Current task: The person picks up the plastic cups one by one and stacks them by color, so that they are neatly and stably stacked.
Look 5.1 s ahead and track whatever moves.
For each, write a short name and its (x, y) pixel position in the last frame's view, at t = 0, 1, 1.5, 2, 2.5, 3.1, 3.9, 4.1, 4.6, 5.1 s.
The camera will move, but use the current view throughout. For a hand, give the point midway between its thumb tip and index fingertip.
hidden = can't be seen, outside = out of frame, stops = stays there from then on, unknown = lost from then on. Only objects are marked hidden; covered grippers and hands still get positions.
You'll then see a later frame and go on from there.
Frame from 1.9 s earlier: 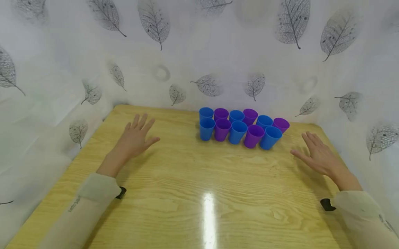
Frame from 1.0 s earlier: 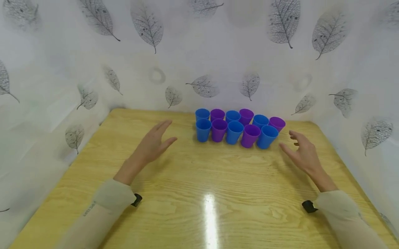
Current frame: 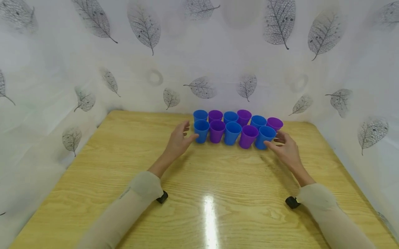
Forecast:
blue plastic cup: (201, 131) (202, 131) (200, 132) (198, 134) (194, 138) (190, 142) (182, 142) stops
blue plastic cup: (265, 137) (265, 137) (265, 137) (268, 141) (271, 145) (268, 146) (258, 149) (256, 148) (241, 144) (219, 131)
left hand: (194, 128) (201, 125) (200, 126) (198, 130) (195, 132) (189, 137) (181, 136) stops
right hand: (271, 136) (264, 135) (264, 135) (268, 139) (270, 141) (267, 143) (258, 146) (256, 146) (240, 141) (218, 128)

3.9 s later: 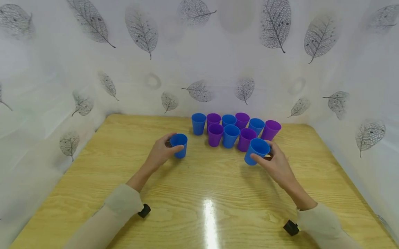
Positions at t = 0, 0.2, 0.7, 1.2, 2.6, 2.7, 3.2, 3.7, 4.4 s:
blue plastic cup: (256, 151) (254, 151) (238, 147) (217, 134) (179, 127) (178, 127) (178, 137) stops
right hand: (256, 149) (254, 149) (238, 144) (215, 131) (176, 123) (176, 123) (181, 128) (194, 126) (228, 119)

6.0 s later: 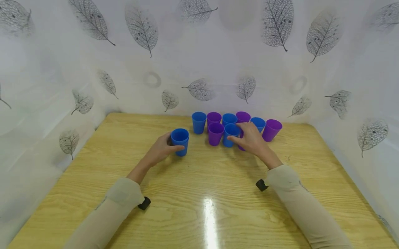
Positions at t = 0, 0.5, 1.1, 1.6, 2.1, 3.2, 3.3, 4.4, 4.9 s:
blue plastic cup: (231, 135) (231, 135) (234, 129) (236, 135) (232, 144) (202, 139) (200, 138) (180, 123) (180, 132)
right hand: (232, 132) (233, 131) (236, 125) (237, 130) (231, 140) (201, 133) (199, 131) (180, 114) (180, 120)

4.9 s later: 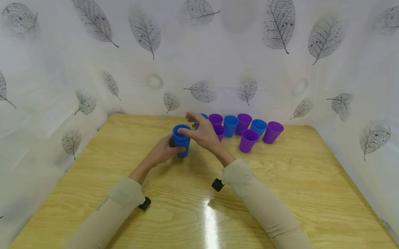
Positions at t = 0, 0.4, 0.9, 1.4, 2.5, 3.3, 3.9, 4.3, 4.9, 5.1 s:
blue plastic cup: (259, 127) (259, 127) (259, 127) (259, 127) (259, 127) (258, 127) (263, 121) (267, 118) (275, 125) (273, 130)
right hand: (182, 121) (192, 122) (215, 120) (242, 117) (264, 123) (260, 125) (266, 118) (271, 113) (277, 120) (276, 126)

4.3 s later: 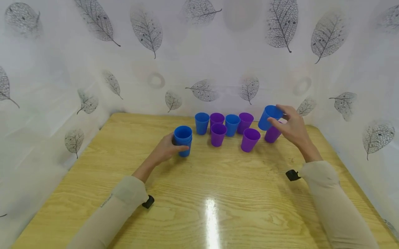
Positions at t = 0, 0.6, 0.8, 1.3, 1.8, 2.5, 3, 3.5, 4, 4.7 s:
blue plastic cup: (269, 118) (277, 125) (276, 130) (262, 139) (239, 136) (213, 125) (191, 118) (183, 122) (183, 130) hidden
right hand: (273, 113) (280, 120) (278, 125) (262, 133) (240, 129) (212, 116) (190, 110) (183, 115) (201, 117) (227, 112)

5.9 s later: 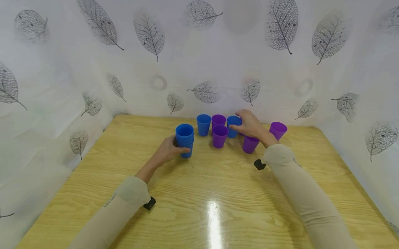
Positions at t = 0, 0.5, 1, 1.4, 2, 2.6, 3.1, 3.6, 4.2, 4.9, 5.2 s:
blue plastic cup: (233, 126) (233, 126) (236, 125) (236, 123) (238, 125) (234, 135) (223, 140) (210, 134) (196, 126) (183, 118) (183, 121)
right hand: (233, 120) (234, 122) (235, 120) (238, 117) (239, 119) (236, 129) (224, 134) (209, 129) (194, 118) (182, 111) (183, 112)

